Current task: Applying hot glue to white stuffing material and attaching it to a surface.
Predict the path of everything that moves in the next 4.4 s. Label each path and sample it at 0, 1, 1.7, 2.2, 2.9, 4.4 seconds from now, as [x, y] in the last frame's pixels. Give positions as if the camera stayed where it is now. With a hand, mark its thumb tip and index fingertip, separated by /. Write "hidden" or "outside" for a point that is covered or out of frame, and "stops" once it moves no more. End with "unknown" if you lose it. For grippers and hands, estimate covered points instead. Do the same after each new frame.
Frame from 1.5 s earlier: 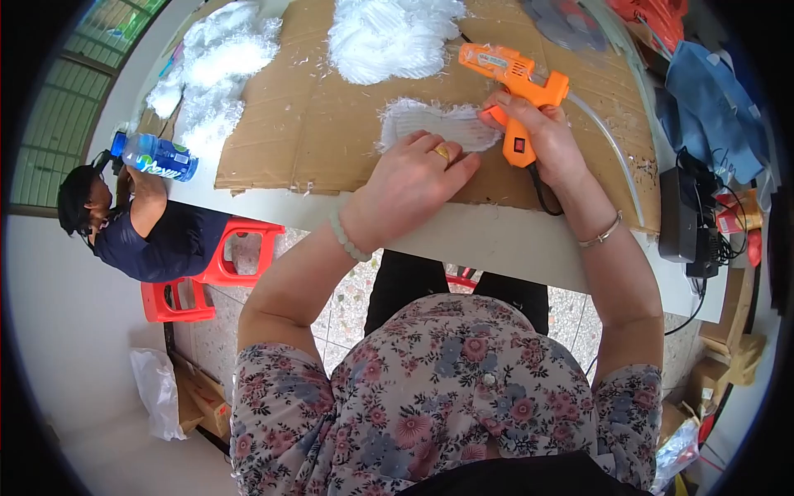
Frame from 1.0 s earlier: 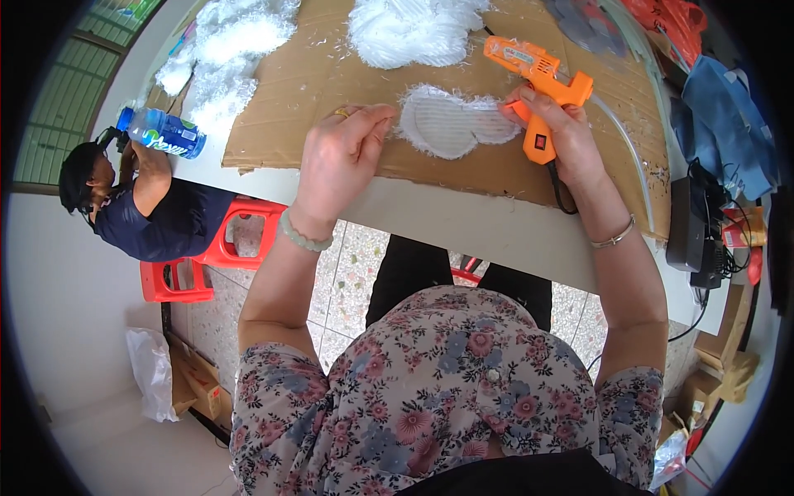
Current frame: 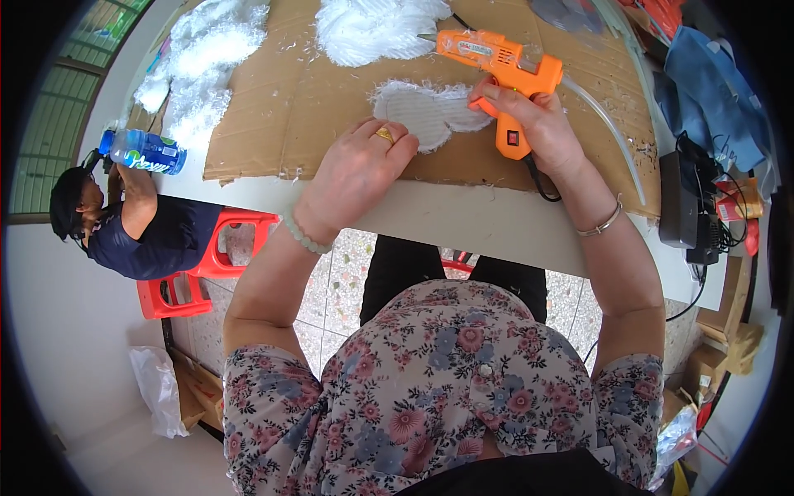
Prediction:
orange hot glue gun: [506, 68] [567, 102] [555, 107] [545, 104] [512, 98] [466, 87]
left hand: [395, 158]/[404, 142] [430, 165]/[426, 141] [433, 170]/[430, 141] [436, 169]/[432, 141] [440, 168]/[435, 142] [448, 173]/[433, 155]
right hand: [493, 90]/[482, 84] [563, 133]/[554, 120] [546, 136]/[555, 121] [543, 133]/[552, 117] [515, 127]/[522, 111] [466, 114]/[476, 102]

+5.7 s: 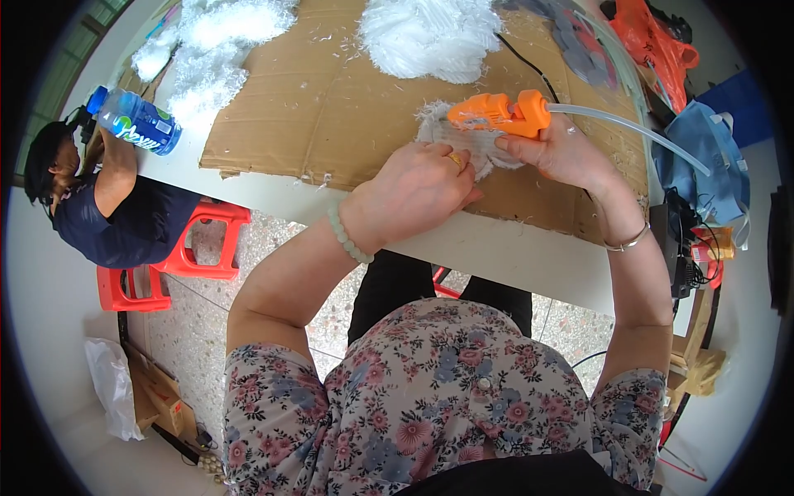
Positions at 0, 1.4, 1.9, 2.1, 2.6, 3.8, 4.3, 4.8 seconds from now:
orange hot glue gun: [502, 114] [552, 119] [552, 121] [553, 119] [552, 122] [552, 125] [562, 123] [573, 123]
white furry wing-shaped fabric piece: [469, 140] [459, 140] [460, 140] [462, 141] [469, 142] [472, 145] [489, 151] [497, 150]
left hand: [470, 197]/[457, 180] [408, 105]/[423, 103] [410, 102]/[436, 100] [418, 108]/[444, 109] [436, 106]/[459, 92] [462, 119]/[481, 103] [469, 145]/[497, 138] [478, 141]/[502, 131]
right hand: [503, 146]/[504, 131] [544, 127]/[528, 120] [543, 128]/[528, 120] [543, 126]/[528, 118] [543, 126]/[527, 122] [542, 129]/[525, 124] [555, 125]/[536, 119] [564, 124]/[548, 115]

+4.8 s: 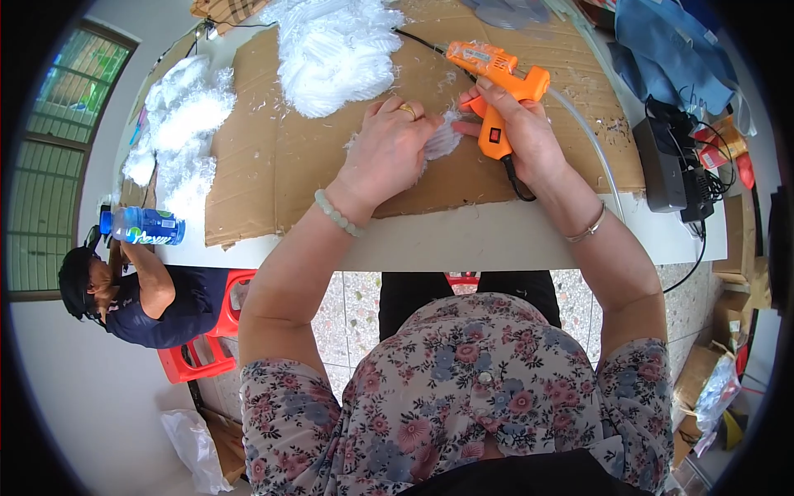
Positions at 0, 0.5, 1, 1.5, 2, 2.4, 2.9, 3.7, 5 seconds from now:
orange hot glue gun: [499, 77] [469, 73] [471, 75] [447, 86] [457, 73] [448, 124] [428, 128] [433, 130] [459, 140]
white furry wing-shaped fabric piece: [438, 139] [439, 140] [401, 151] [403, 155] [396, 154] [387, 160] [385, 165] [391, 162] [396, 146]
left hand: [416, 139]/[435, 118] [416, 143]/[436, 128] [251, 154]/[249, 145] [363, 149]/[380, 134] [336, 140]/[344, 109] [330, 166]/[333, 157] [356, 155]/[359, 152] [360, 153]/[363, 148] [348, 142]/[349, 138]
right hand: [488, 83]/[472, 81] [452, 79]/[442, 78] [455, 88]/[446, 84] [437, 104]/[428, 100] [443, 93]/[432, 91] [451, 149]/[444, 138] [427, 157]/[430, 145] [434, 160]/[440, 145] [456, 175]/[463, 161]

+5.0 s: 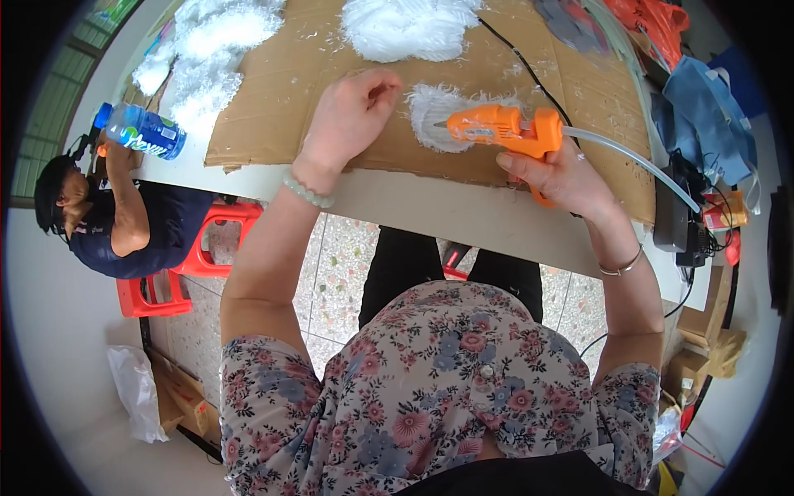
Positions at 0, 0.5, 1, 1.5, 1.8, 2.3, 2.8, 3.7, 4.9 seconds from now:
orange hot glue gun: [511, 129] [498, 134] [515, 145] [545, 141] [539, 138] [534, 144] [523, 151] [507, 142] [555, 115]
white furry wing-shaped fabric piece: [444, 115] [450, 108] [463, 115] stops
left hand: [398, 96]/[399, 92] [416, 130]/[413, 122] [425, 123]/[417, 122] [423, 142]/[434, 126] [434, 150]/[446, 130] [431, 149]/[442, 132] [432, 147]/[442, 129] [433, 152]/[442, 126] [436, 153]/[439, 126]
right hand: [501, 160]/[506, 150] [491, 164]/[495, 155] [511, 174]/[514, 162] [538, 167]/[540, 163] [533, 165]/[538, 160] [529, 172]/[533, 163] [520, 181]/[527, 172] [508, 172]/[513, 163] [543, 139]/[542, 134]

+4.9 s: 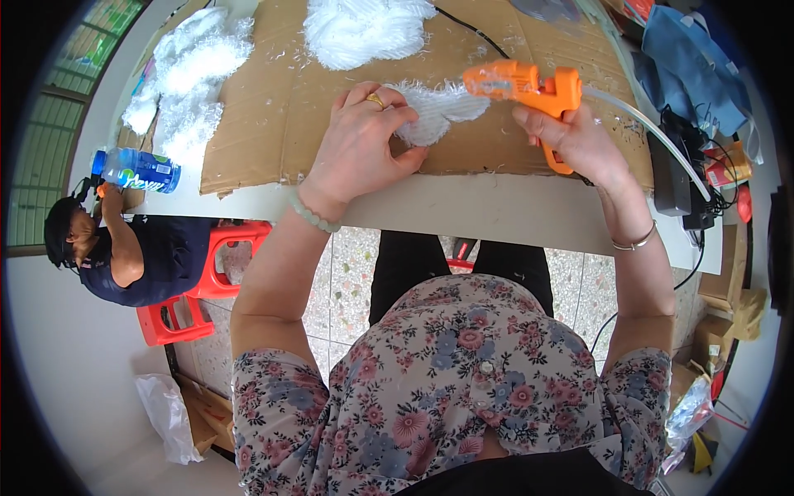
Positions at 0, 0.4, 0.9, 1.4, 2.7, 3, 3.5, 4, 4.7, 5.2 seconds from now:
orange hot glue gun: [527, 89] [497, 47] [465, 55] [459, 55] [452, 57] [453, 57] [453, 58] [455, 56] [516, 26] [565, 107]
white furry wing-shaped fabric piece: [432, 109] [435, 105] [419, 107] [424, 103] [403, 104] [404, 107] [398, 108] [397, 107] [418, 109] [452, 100]
left hand: [414, 149]/[411, 121] [425, 151]/[425, 132] [401, 120]/[403, 117] [418, 129]/[423, 120] [388, 130]/[383, 130] [369, 102]/[364, 106] [347, 99]/[342, 98] [351, 97]/[348, 86] [369, 100]/[376, 95] [440, 118]/[439, 109]
right hand: [518, 116]/[518, 111] [485, 48]/[469, 53] [448, 64]/[437, 61] [441, 65]/[431, 64] [433, 70]/[424, 65] [433, 69]/[426, 66] [433, 68]/[424, 67] [434, 68]/[425, 70] [499, 33]/[475, 32] [554, 129]/[552, 118]

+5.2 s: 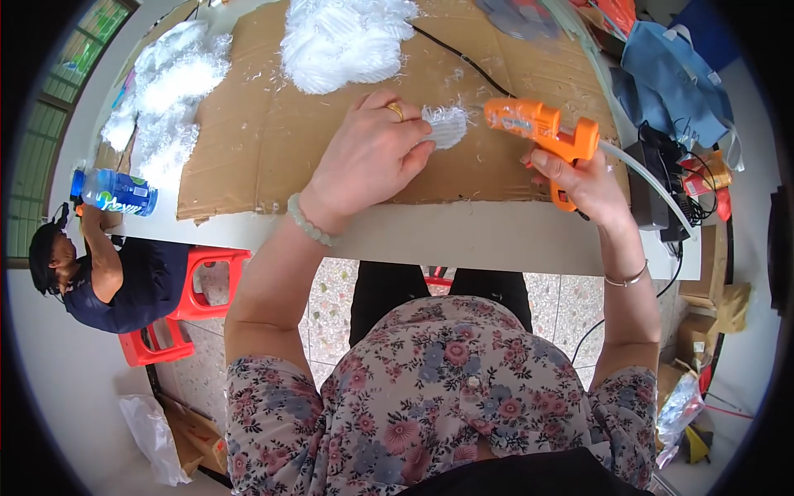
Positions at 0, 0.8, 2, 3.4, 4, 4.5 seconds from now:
orange hot glue gun: [546, 130] [525, 128] [509, 142] [533, 141] [512, 145] [498, 139]
left hand: [422, 144]/[421, 135] [425, 154]/[417, 147] [401, 131]/[419, 116] [398, 131]/[417, 119] stops
right hand: [535, 153]/[532, 141] [515, 155]/[523, 140] [506, 171]/[518, 165] [528, 169]/[537, 165] [507, 173]/[520, 170] [496, 167]/[509, 162]

